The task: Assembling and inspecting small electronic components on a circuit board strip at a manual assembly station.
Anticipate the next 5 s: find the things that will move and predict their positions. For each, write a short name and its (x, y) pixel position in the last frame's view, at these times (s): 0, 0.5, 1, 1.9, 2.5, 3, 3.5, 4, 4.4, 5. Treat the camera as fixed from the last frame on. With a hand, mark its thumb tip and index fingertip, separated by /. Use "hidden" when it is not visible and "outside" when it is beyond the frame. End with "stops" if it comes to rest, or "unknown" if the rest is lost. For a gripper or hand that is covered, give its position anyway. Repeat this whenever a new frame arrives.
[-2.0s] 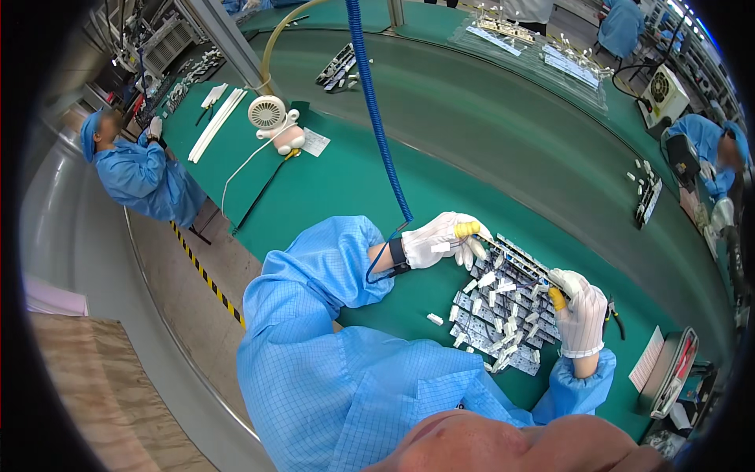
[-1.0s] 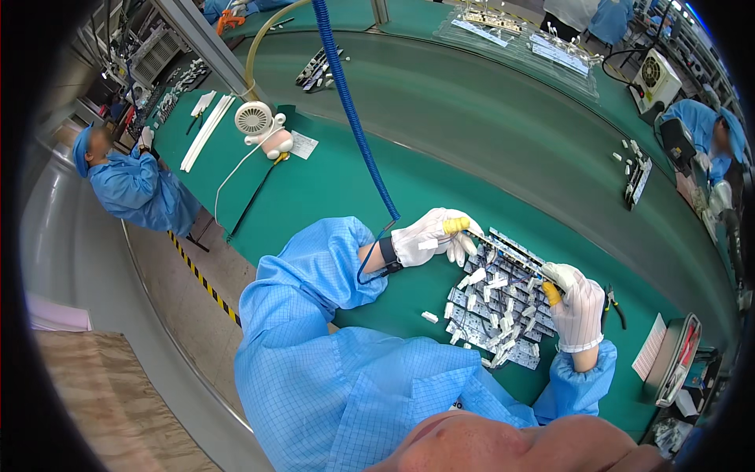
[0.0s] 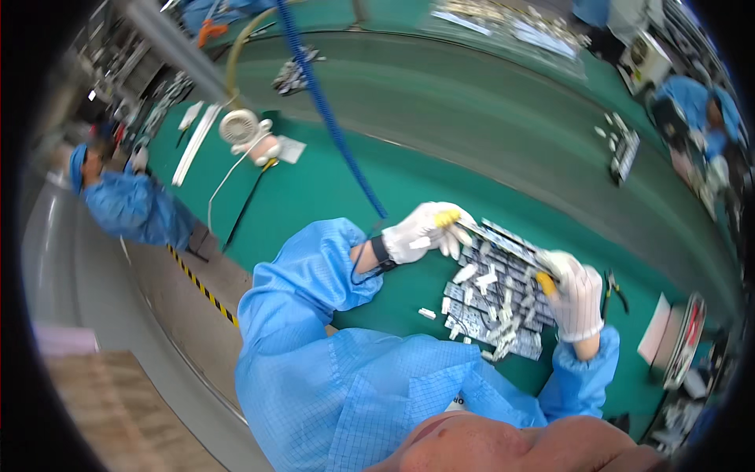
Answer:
circuit board strip with wired connectors: (500, 245) (476, 204) (461, 223) (455, 178) (422, 168) (423, 178) (428, 186) (426, 187) (466, 204) (469, 201)
bundle of circuit board strips: (624, 153) (624, 153) (608, 160) (578, 173) (532, 228) (532, 231) (527, 222) (521, 220) (527, 229) (524, 228)
left hand: (449, 212)/(467, 221) (412, 183)/(435, 194) (409, 190)/(432, 202) (405, 177)/(422, 187) (402, 179)/(426, 180) (398, 185)/(423, 184) (400, 187)/(419, 190) (400, 185)/(414, 192) (415, 183)/(428, 199) (414, 181)/(442, 189)
right hand: (539, 276)/(542, 256) (598, 194)/(615, 176) (582, 134)/(612, 135) (575, 186)/(570, 172) (543, 242)/(533, 206) (547, 255)/(550, 205) (554, 231)/(545, 210) (555, 227)/(539, 213) (565, 238)/(549, 224) (562, 235)/(553, 224)

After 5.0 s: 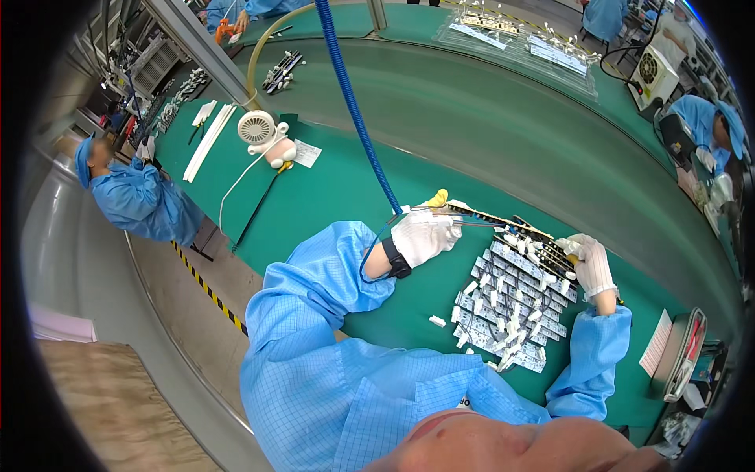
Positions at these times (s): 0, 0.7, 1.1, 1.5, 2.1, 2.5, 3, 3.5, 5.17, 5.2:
circuit board strip with wired connectors: (486, 217) (486, 217) (488, 217) (493, 218) (453, 207) (450, 200) (446, 198) (442, 196) hidden hidden
left hand: (434, 194)/(461, 204) (434, 193)/(460, 208) (434, 195)/(457, 207) (441, 191)/(463, 205) (428, 196)/(433, 211) (419, 190)/(430, 205) (419, 189)/(424, 203) (417, 188)/(421, 203) (461, 214)/(466, 220) (468, 221)/(472, 227)
right hand: (572, 257)/(563, 246) (573, 251)/(565, 235) (575, 254)/(570, 243) (584, 257)/(576, 246) (568, 255)/(561, 249) (564, 249)/(554, 237) (559, 250)/(551, 243) (560, 250)/(550, 241) (537, 293)/(564, 289) (544, 298)/(566, 294)

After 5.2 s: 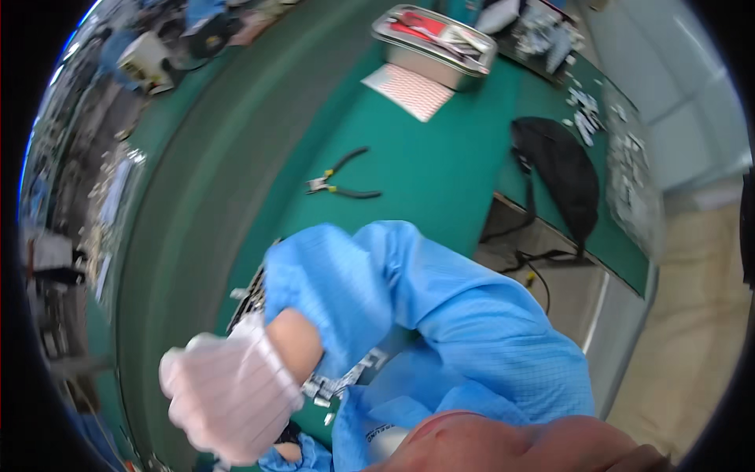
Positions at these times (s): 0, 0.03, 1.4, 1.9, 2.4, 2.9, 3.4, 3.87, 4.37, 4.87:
circuit board strip with wired connectors: hidden hidden (231, 375) (218, 341) (216, 339) (219, 345) (225, 344) (225, 345) (236, 338) (240, 356)
left hand: (250, 339)/(256, 331) (256, 331)/(263, 324) (222, 385)/(236, 390) (215, 374)/(225, 367) (212, 373)/(227, 373) (224, 378)/(228, 373) (231, 383)/(233, 377) (230, 382)/(225, 379) (223, 387)/(229, 371) (226, 384)/(232, 367)
right hand: (254, 422)/(244, 403) (252, 431)/(245, 409) (306, 423)/(294, 413) (302, 420)/(290, 420) (328, 366)/(323, 370) (259, 372)/(250, 385) (263, 366)/(253, 365) (251, 348)/(241, 346) (260, 348)/(200, 321) (249, 332)/(237, 331)

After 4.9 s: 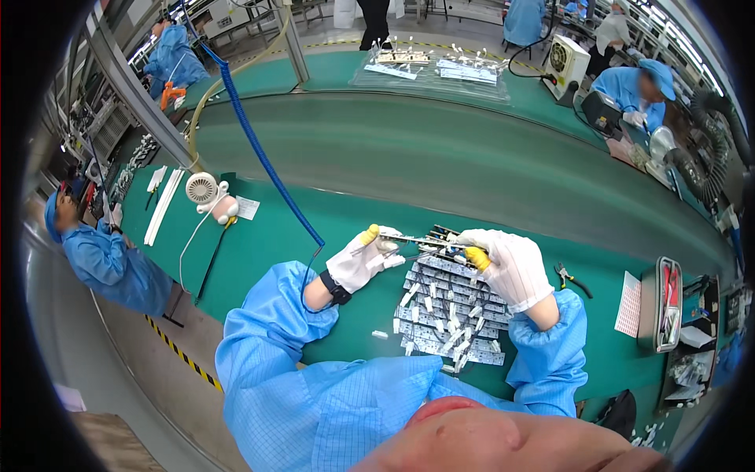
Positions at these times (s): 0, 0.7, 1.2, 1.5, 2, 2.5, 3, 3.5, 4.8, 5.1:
circuit board strip with wired connectors: (422, 241) (446, 197) (549, 130) (576, 123) (588, 128) (585, 135) (578, 132) (588, 157) (600, 161) (594, 158)
left hand: (369, 225)/(389, 230) (374, 183)/(399, 186) (498, 157)/(502, 149) (519, 169)/(529, 159) (505, 172)/(523, 165) (533, 192)/(551, 164) (525, 183)/(538, 161) (525, 201)/(533, 174) (522, 193)/(537, 174) (523, 208)/(539, 183)
right hand: (470, 251)/(463, 239) (495, 221)/(499, 191) (502, 216)/(527, 170) (518, 226)/(537, 180) (517, 208)/(499, 196) (503, 231)/(501, 199) (515, 221)/(511, 210) (543, 211)/(536, 201) (518, 224)/(521, 220) (524, 221)/(522, 221)

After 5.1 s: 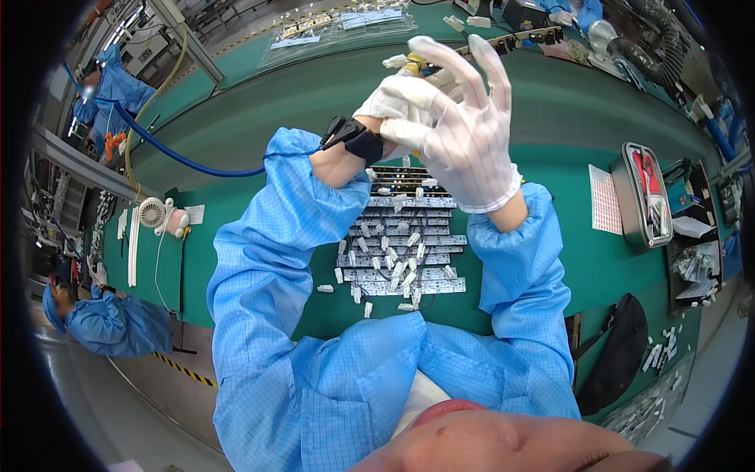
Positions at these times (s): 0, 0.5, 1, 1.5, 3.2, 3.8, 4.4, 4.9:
circuit board strip with wired connectors: (495, 45) (496, 51) (495, 44) (487, 42) (462, 95) (351, 162) (355, 171) (353, 172)
left hand: (429, 119)/(441, 89) (401, 120)/(411, 93) (401, 89)/(426, 73) (376, 100)/(406, 82) (404, 99)/(400, 82) (288, 167)/(311, 163) (296, 174)/(319, 166) (296, 176)/(319, 159)
right hand: (403, 127)/(397, 127) (393, 137)/(368, 122) (395, 134)/(383, 119) (378, 146)/(359, 130) (366, 186)/(345, 165) (359, 211)/(338, 199) (419, 154)/(432, 113) (423, 154)/(423, 148)

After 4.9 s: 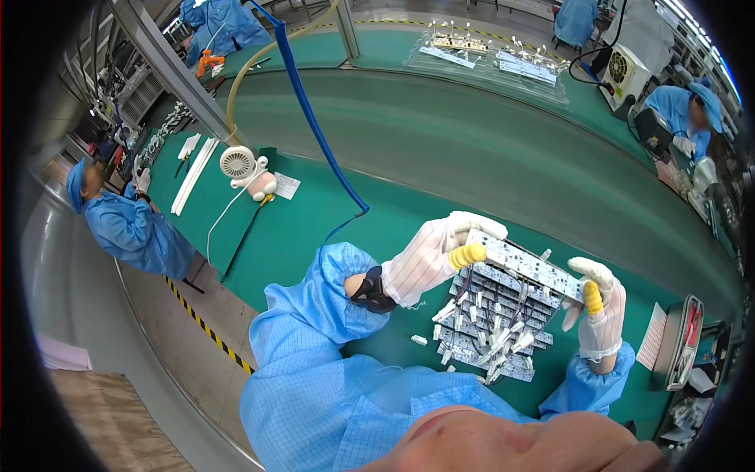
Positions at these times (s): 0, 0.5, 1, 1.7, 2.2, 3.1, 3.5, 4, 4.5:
circuit board strip with wired connectors: (526, 264) (530, 276) (525, 271) (555, 245) (551, 252) (559, 223) (557, 228) (558, 225) (549, 235)
left hand: (488, 251)/(496, 232) (487, 285)/(497, 244) (482, 280)/(490, 231) (344, 35)/(324, 12) (392, 174)/(394, 160) (447, 200)/(450, 184) (487, 237)/(496, 218) stops
right hand: (591, 283)/(576, 263) (597, 282)/(584, 276) (592, 278)/(580, 272) (616, 264)/(600, 259) (613, 265)/(597, 259) (600, 230)/(587, 232) (589, 239)/(578, 239) (590, 240)/(580, 237) (587, 241)/(576, 243)

